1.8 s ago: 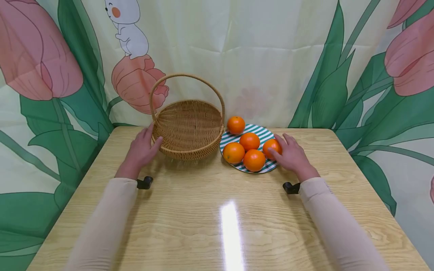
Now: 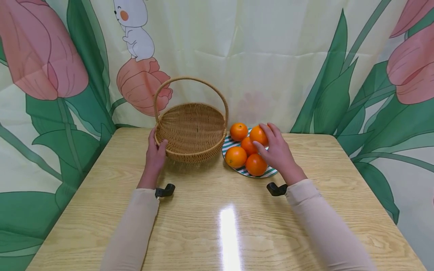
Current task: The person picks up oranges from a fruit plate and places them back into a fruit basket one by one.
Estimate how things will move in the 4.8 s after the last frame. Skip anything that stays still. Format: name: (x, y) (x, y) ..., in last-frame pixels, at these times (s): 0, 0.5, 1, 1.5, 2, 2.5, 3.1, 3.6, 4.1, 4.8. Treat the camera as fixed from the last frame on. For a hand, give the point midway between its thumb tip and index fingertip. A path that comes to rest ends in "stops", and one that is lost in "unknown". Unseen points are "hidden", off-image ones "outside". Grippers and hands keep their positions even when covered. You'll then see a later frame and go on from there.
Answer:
orange: (259, 136) (244, 133) (231, 132) (221, 132) (211, 133) (202, 137) (196, 143) (192, 143) stops
right hand: (259, 133) (244, 132) (231, 130) (221, 130) (210, 130) (202, 135) (195, 142) (199, 142) (212, 140) (231, 142)

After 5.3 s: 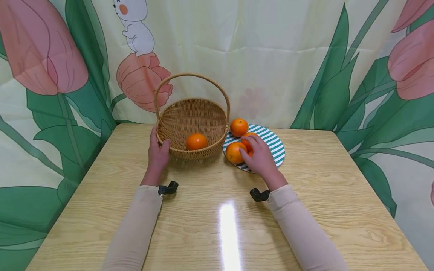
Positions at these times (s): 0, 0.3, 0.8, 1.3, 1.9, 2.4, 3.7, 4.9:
orange: (257, 159) (257, 159) (257, 159) (256, 159) (256, 156) (254, 147) (227, 125) (206, 134)
right hand: (243, 144) (247, 146) (253, 153) (253, 156) (255, 152) (252, 144) (223, 124) (202, 131)

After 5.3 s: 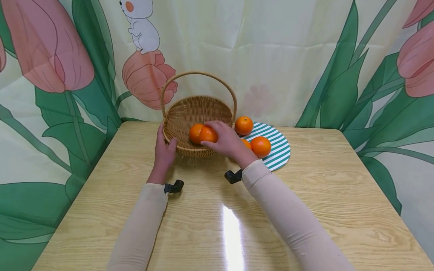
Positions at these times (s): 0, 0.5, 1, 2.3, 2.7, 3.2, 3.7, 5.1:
orange: (208, 135) (191, 142) stops
orange: (243, 148) (243, 148) (243, 148) (243, 148) (239, 152) (240, 150) (243, 142) (219, 127)
right hand: (205, 133) (209, 133) (228, 131) (236, 150) (237, 151) (239, 148) (243, 141) (218, 125)

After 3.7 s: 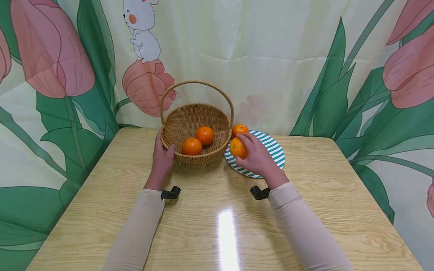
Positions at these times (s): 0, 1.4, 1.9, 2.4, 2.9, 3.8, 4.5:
orange: (239, 148) (216, 133) (212, 136) (210, 141) (206, 147) stops
right hand: (239, 147) (216, 131) (211, 134) (210, 138) (216, 138) (241, 145) (248, 152)

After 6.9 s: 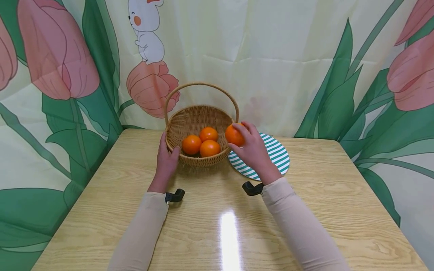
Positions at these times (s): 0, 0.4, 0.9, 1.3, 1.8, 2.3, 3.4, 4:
orange: (235, 135) (230, 134) (224, 132) (221, 133) (221, 138) (217, 139) stops
right hand: (233, 135) (227, 134) (221, 132) (219, 132) (221, 134) (233, 135) (244, 132) (245, 137)

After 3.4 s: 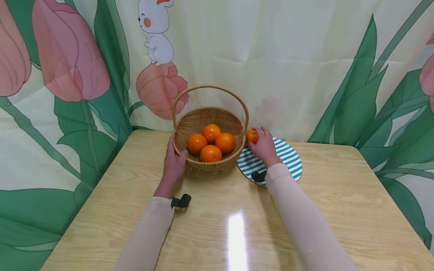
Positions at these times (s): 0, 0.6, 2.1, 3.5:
orange: (254, 137) (254, 141) (261, 146) (240, 137)
right hand: (253, 135) (255, 141) (262, 145) (242, 138)

